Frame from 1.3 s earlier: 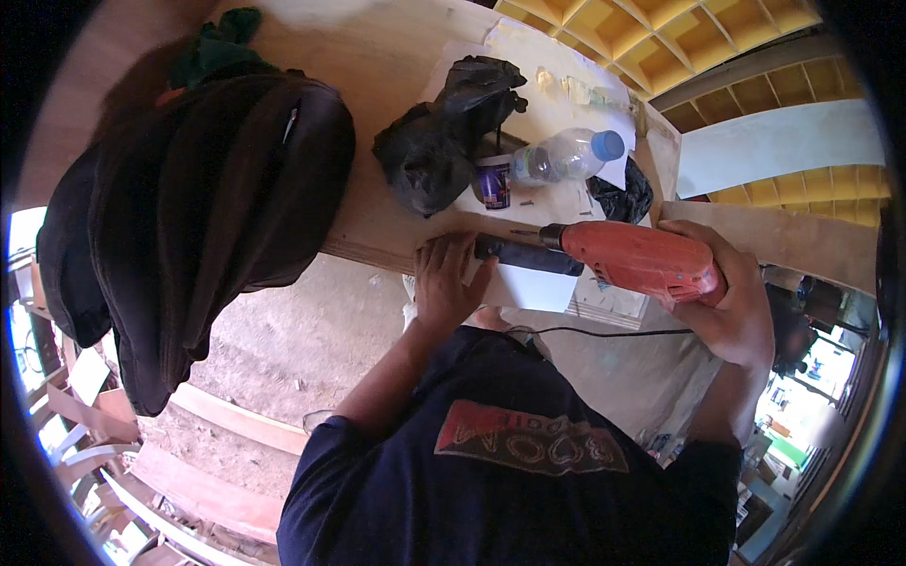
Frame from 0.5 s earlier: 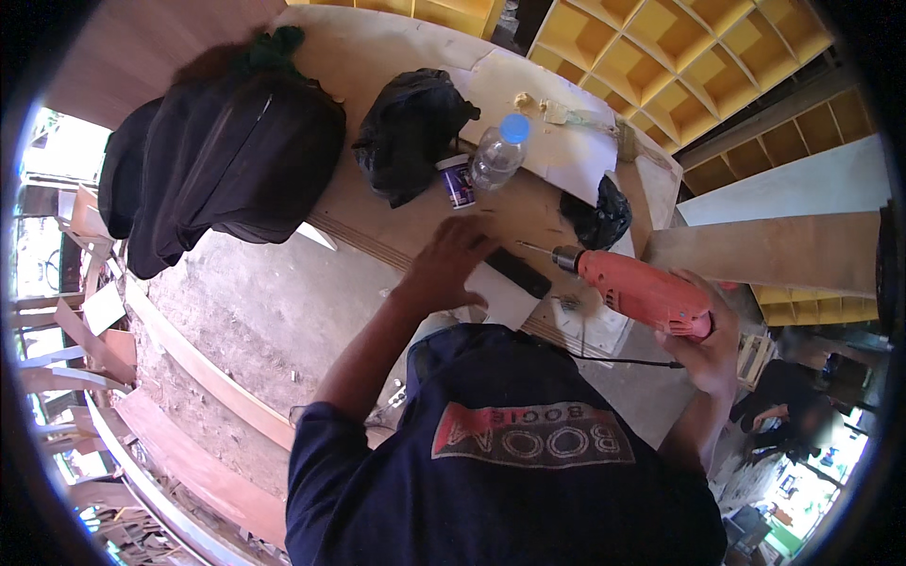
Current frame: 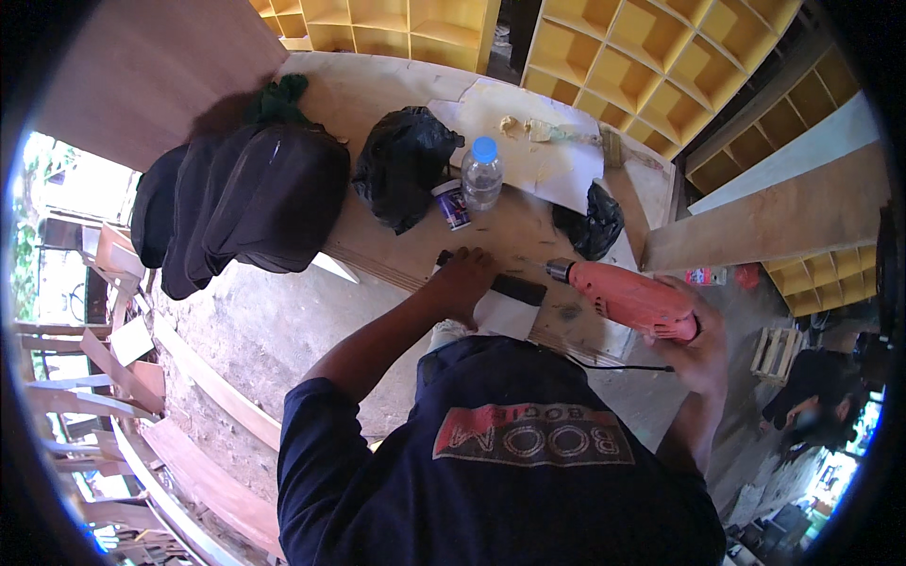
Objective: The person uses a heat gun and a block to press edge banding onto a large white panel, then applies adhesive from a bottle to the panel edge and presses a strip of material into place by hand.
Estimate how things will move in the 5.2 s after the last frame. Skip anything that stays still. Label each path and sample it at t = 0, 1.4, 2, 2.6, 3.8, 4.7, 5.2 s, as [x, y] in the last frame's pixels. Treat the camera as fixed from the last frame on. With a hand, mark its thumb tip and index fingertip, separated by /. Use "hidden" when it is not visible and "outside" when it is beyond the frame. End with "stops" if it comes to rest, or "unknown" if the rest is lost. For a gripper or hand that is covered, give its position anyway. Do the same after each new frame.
red corded electric drill: [630, 300] [534, 260] [508, 260] [486, 247] [483, 252] [661, 345] [649, 340]
wooden block with black cloth pad: [501, 300] [484, 292] [484, 294] [481, 295] [482, 293] [496, 284] [494, 261]
left hand: [466, 326]/[490, 269] [457, 268]/[458, 257] [457, 270]/[457, 257] [458, 272]/[453, 252] [459, 276]/[456, 255] [486, 307]/[492, 262] [460, 278]/[491, 244]
right hand: [645, 339]/[660, 279] [560, 293]/[545, 221] [536, 287]/[510, 222] [512, 260]/[477, 206] [515, 262]/[474, 213] [649, 383]/[672, 352] [638, 367]/[645, 353]

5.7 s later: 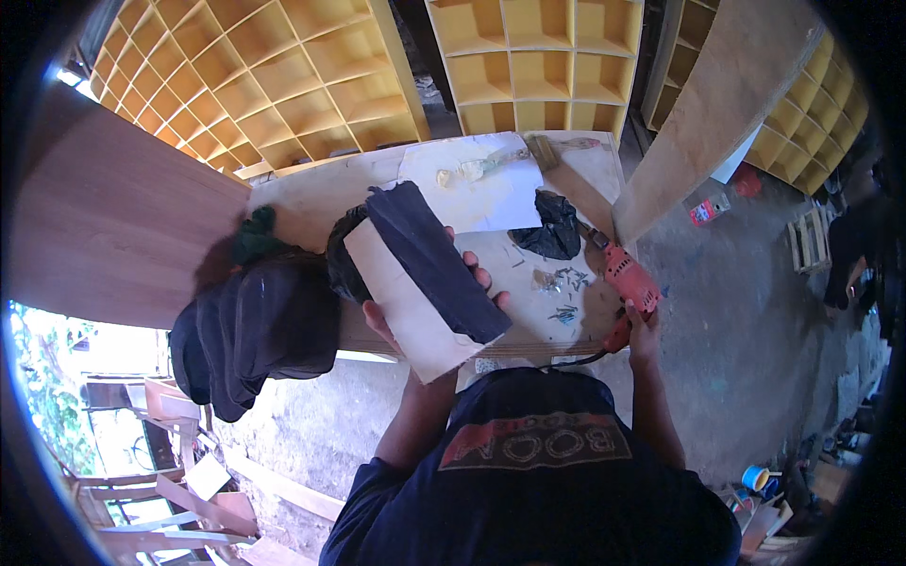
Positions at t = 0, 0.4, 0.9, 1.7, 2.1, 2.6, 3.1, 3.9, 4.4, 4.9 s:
wooden block with black cloth pad: [425, 280] [449, 256] [428, 264] [504, 316] [509, 362] [520, 357] [446, 345] [489, 314] stops
left hand: [360, 305]/[445, 230] [378, 264]/[471, 210] [370, 273]/[446, 219] [365, 332]/[394, 272] [476, 354]/[466, 344] [516, 344]/[499, 331] [429, 322]/[435, 333] [497, 311]/[488, 282] [501, 310]/[512, 295] [504, 311]/[511, 299]
right hand: [635, 300]/[641, 290] [581, 306]/[599, 288] [506, 321]/[534, 322] [553, 333]/[552, 310] [547, 357]/[545, 334] [544, 366]/[545, 338] [515, 309]/[513, 299] [516, 341]/[505, 293] [581, 299]/[583, 289] [577, 300]/[575, 290]

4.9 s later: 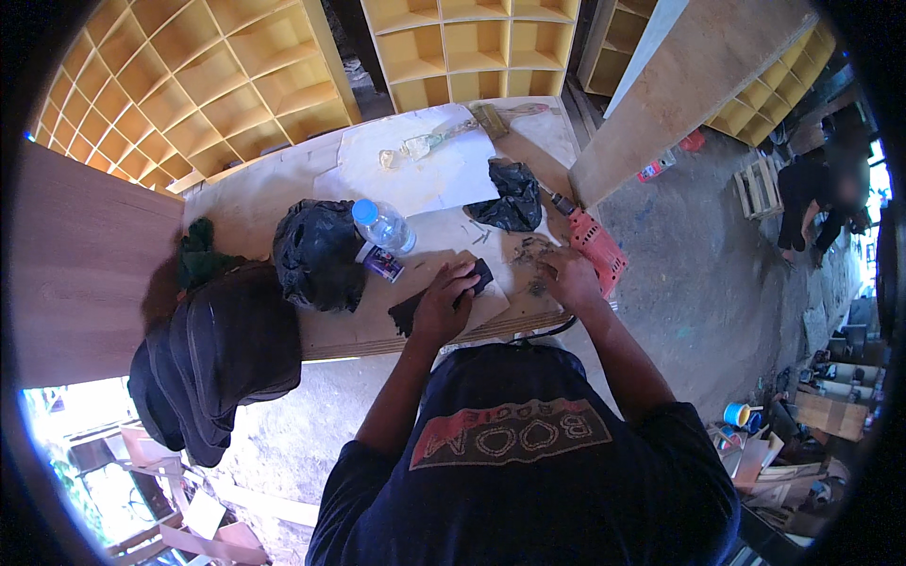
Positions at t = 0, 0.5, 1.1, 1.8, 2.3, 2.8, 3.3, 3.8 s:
red corded electric drill: [597, 249] [597, 249] [597, 249] [599, 245] [634, 263] [578, 277] [575, 275] [526, 264]
right hand: [545, 271]/[541, 261] [505, 271]/[507, 263] [495, 290]/[486, 274] [593, 281]/[616, 272] [644, 303]/[678, 264] [608, 308]/[628, 259] [606, 304]/[625, 254] [583, 285]/[543, 229]

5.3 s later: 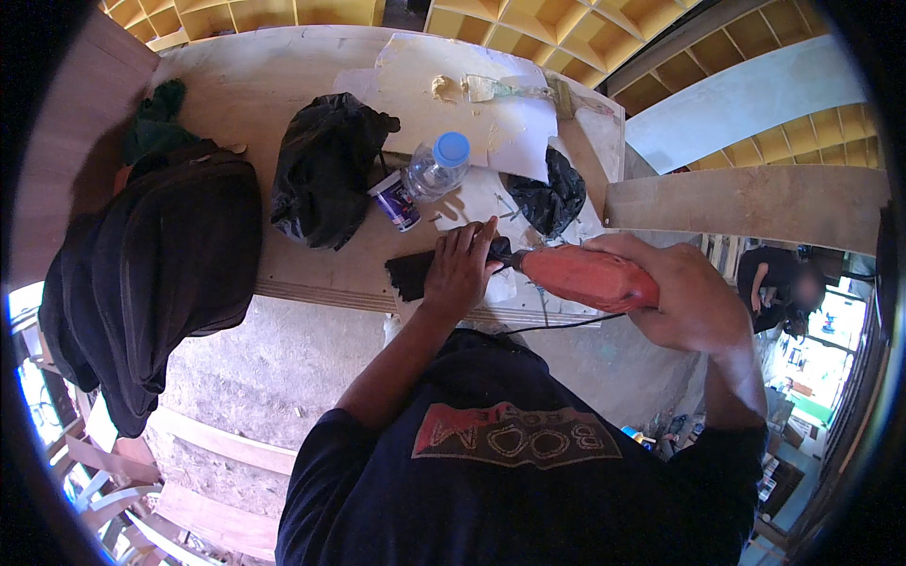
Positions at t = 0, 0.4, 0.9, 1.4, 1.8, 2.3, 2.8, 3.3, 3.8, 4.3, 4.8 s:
red corded electric drill: [587, 277] [595, 281] [685, 342] [665, 357] [640, 336] [564, 329] [539, 331] [489, 313] [469, 312] [462, 311] [462, 319]
wooden block with black cloth pad: [453, 276] [454, 273] [437, 273] [434, 270] [447, 269] [439, 275] stops
left hand: [498, 268]/[492, 217] [496, 263]/[492, 221] [513, 267]/[513, 254] [560, 274]/[568, 265] [423, 264]/[419, 258] [416, 269]/[412, 262] [417, 273]/[412, 259] [416, 275]/[411, 257] [423, 277]/[398, 247] [423, 277]/[389, 241] [424, 276]/[392, 241]
right hand: [636, 311]/[598, 248] [637, 314]/[612, 248] [671, 380]/[693, 340] [646, 390]/[669, 357] [637, 369]/[654, 325] [592, 359]/[597, 295] [580, 358]/[577, 292] [558, 324]/[508, 263] [545, 323]/[494, 260] [539, 319]/[479, 257] [542, 329]/[481, 267]

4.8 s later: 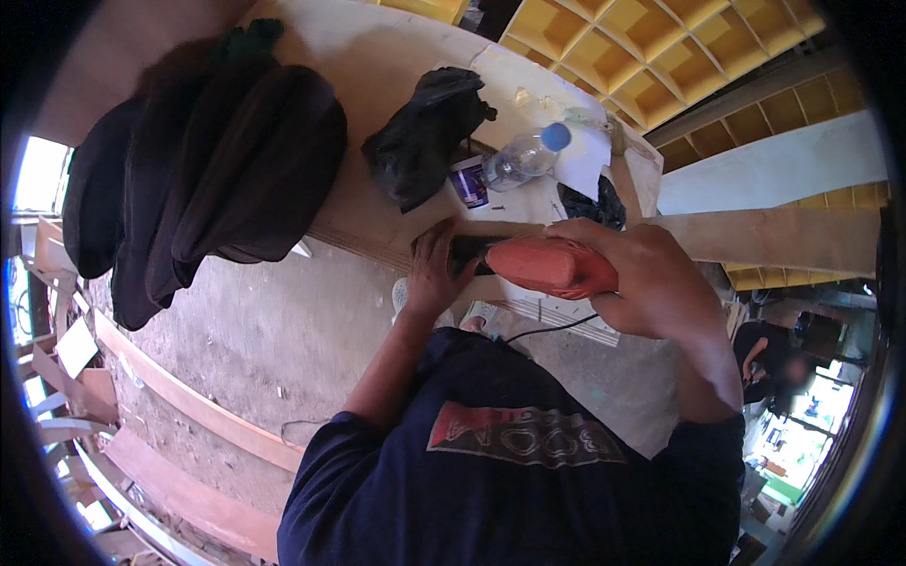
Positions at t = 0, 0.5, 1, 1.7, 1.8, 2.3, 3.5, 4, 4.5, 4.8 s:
red corded electric drill: [549, 266] [669, 314] [637, 289] [628, 272] [628, 272] [628, 272] [628, 272] [628, 272] hidden hidden
wooden block with black cloth pad: [480, 266] [503, 263] [501, 284] [592, 279] [605, 294] [663, 338] [444, 459] [435, 562] outside outside
left hand: [473, 261]/[453, 220] [501, 296]/[506, 236] [497, 314]/[533, 263] [582, 326]/[606, 250] [606, 347]/[624, 262] [646, 358]/[677, 316] [456, 498]/[443, 483] outside outside outside
right hand: [602, 295]/[565, 231] [654, 349]/[660, 322] [627, 312]/[623, 298] [623, 325]/[627, 310] [630, 324]/[632, 302] [694, 348]/[690, 318] [438, 474]/[416, 452] outside outside outside

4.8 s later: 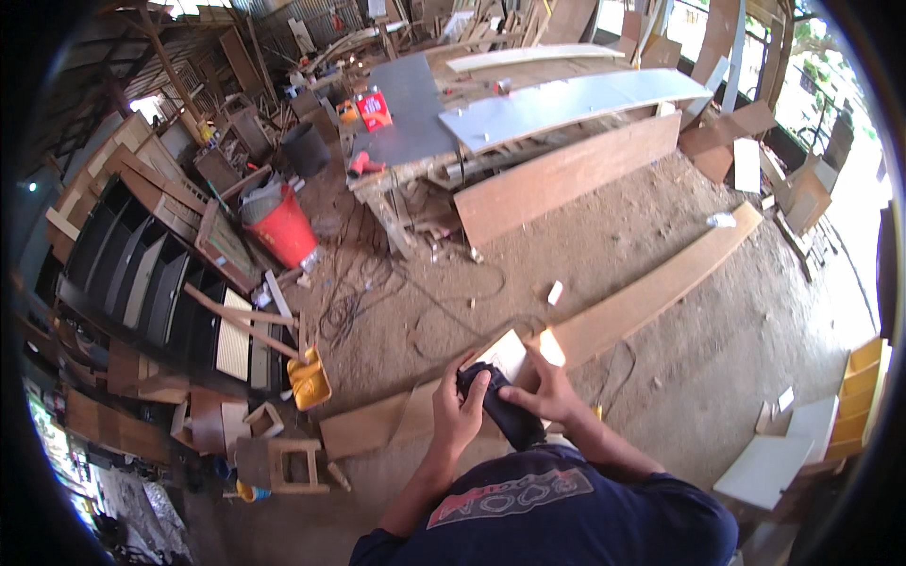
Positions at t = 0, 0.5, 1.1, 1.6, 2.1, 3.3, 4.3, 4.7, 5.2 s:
wooden block with black cloth pad: [503, 391] [527, 240] [589, 154] [568, 121] [532, 123] [602, 142] [692, 157] [660, 95] [646, 88]
red and black heat gun: [362, 164] [362, 164] [362, 164] [362, 164] [358, 167] [525, 99] [609, 77] [608, 79] [626, 81]
left hand: [483, 372]/[469, 356] [506, 215]/[505, 219] [542, 138]/[542, 141] [516, 154]/[511, 158] [381, 177]/[378, 184] [534, 103]/[533, 109] [615, 81]/[613, 87] [614, 83]/[610, 87] [632, 87]/[629, 91]
right hand: [499, 398]/[521, 341] [533, 250]/[546, 234] [584, 156]/[590, 159] [568, 122]/[573, 120] [533, 123]/[536, 117] [603, 142]/[610, 142] [690, 154]/[700, 160] [663, 96]/[667, 96] [652, 91]/[652, 88]

